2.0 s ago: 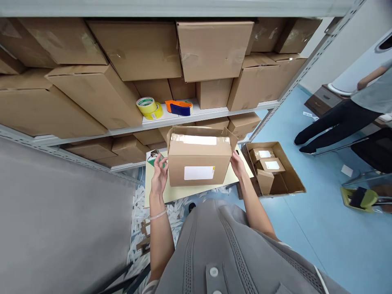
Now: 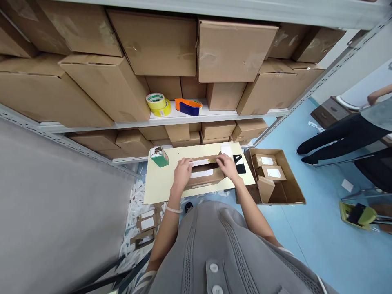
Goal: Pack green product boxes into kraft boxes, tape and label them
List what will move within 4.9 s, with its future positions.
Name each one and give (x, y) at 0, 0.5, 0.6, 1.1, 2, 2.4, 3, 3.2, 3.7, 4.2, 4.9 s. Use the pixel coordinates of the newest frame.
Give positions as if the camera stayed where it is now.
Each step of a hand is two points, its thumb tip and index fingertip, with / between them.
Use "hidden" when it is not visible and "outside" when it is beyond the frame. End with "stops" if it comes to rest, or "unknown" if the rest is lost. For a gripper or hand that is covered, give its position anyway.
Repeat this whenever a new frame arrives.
small kraft box with white labels: (203, 171) (200, 170) (200, 169) (200, 169) (201, 170) (200, 170) (201, 174) (200, 175) (179, 189) (158, 269) outside
left hand: (191, 164)/(193, 163) (202, 178)/(203, 177) (203, 181)/(204, 181) (201, 189)/(199, 189) (195, 192)/(188, 180) (195, 193)/(188, 180) (194, 193)/(189, 181) (192, 195)/(186, 182) (179, 216)/(162, 211) outside outside
right hand: (218, 160)/(215, 160) (207, 167)/(204, 164) (207, 163)/(204, 158) (206, 161)/(206, 151) (207, 162)/(206, 153) (213, 167)/(212, 153) (219, 172)/(222, 161) (218, 172)/(220, 161) (196, 175)/(194, 162) (168, 229)/(157, 217) (124, 287)/(118, 262)

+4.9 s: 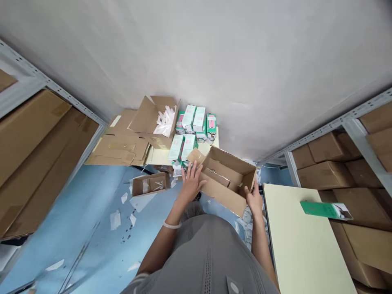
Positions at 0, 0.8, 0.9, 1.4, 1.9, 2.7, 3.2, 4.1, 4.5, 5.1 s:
small kraft box with white labels: (225, 179) (218, 167) (219, 166) (215, 166) (216, 167) (211, 166) stops
handful of white paper strips: hidden hidden hidden (165, 128) (154, 128) (208, 154) (209, 150) (214, 151) (212, 152) (210, 152)
left hand: (205, 180)/(202, 166) (172, 126)/(167, 120) (174, 131)/(169, 125) (172, 134)/(171, 129) (163, 123)/(163, 120) (205, 154)/(214, 157) (207, 152)/(216, 153) (210, 152)/(220, 149) (211, 152)/(221, 148) (211, 146)/(220, 141)
right hand: (247, 187)/(254, 180) (233, 176)/(244, 174) (234, 176)/(245, 175) (230, 175)/(241, 174) stops

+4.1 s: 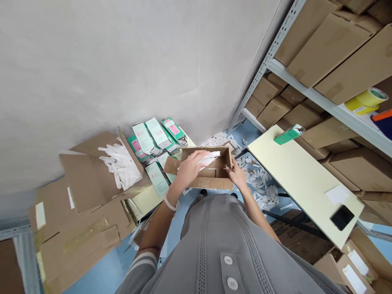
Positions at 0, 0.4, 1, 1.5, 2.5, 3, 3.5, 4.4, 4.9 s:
small kraft box with white labels: (206, 167) (206, 167) (207, 167) (206, 168) (214, 162) (244, 163) (279, 173) (312, 175) (317, 167)
handful of white paper strips: (206, 158) (206, 161) (204, 162) (204, 166) (217, 160) (267, 162) (327, 175) (369, 167) (359, 146)
left hand: (204, 163)/(210, 153) (204, 162)/(210, 151) (201, 157)/(205, 146) (201, 158)/(207, 147) (216, 150)/(219, 142) (268, 155)/(275, 143) (323, 174)/(329, 161) (302, 155)/(298, 151) (300, 133)/(298, 128)
right hand: (228, 168)/(233, 156) (228, 167)/(233, 156) (228, 167)/(233, 156) (228, 167)/(233, 155) (235, 166)/(242, 155) (264, 172)/(269, 164) (297, 187)/(302, 180) (330, 196)/(336, 195) (332, 184)/(339, 182)

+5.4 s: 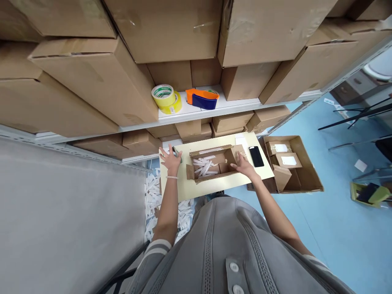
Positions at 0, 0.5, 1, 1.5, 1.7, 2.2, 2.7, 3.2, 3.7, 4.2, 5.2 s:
small kraft box with white labels: (212, 163) (213, 165) (215, 165) (219, 164) (219, 164) (219, 164) (219, 164) (219, 160) (219, 160) (220, 161) (220, 165)
green and pink product box: (175, 153) (174, 155) (162, 165) (196, 164) (214, 162) (215, 158) (212, 165) (215, 167) stops
left hand: (181, 152)/(169, 145) (178, 154)/(171, 146) (158, 169)/(145, 163) (190, 168)/(178, 160) (204, 166)/(195, 158) (205, 160)/(205, 161) (207, 167)/(204, 167) (200, 165)/(201, 160) (204, 174)/(201, 155) (208, 174)/(202, 152) (210, 183)/(201, 169)
right hand: (231, 165)/(238, 152) (232, 170)/(234, 158) (232, 170)/(234, 159) (228, 156)/(220, 152) (232, 155)/(227, 154) (228, 157)/(226, 157) (217, 162)/(220, 162) (237, 156)/(233, 150) (246, 162)/(243, 158) (235, 170)/(235, 155) (231, 173)/(229, 162)

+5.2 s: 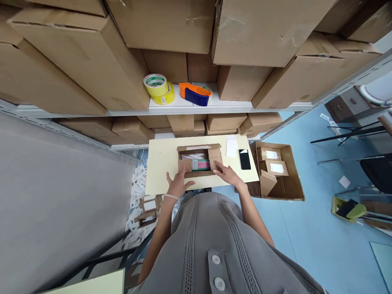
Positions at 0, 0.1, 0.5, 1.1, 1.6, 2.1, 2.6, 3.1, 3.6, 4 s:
orange and blue tape dispenser: (195, 94) (195, 94) (195, 94) (195, 94) (195, 94) (195, 94) (195, 94) (194, 94) (197, 96) (216, 148)
left hand: (192, 179)/(185, 164) (189, 179)/(184, 165) (180, 169)/(178, 161) (179, 166)/(172, 155) (179, 168)/(180, 154) (179, 168)/(182, 156) (202, 170)/(200, 155) stops
right hand: (214, 171)/(214, 161) (216, 172)/(216, 161) (221, 165)/(222, 157) (222, 161)/(221, 145) (220, 162)/(219, 151) (221, 164)/(217, 153) (219, 163)/(216, 154) (201, 95)/(200, 89) (200, 96)/(203, 99) (222, 136)/(227, 147)

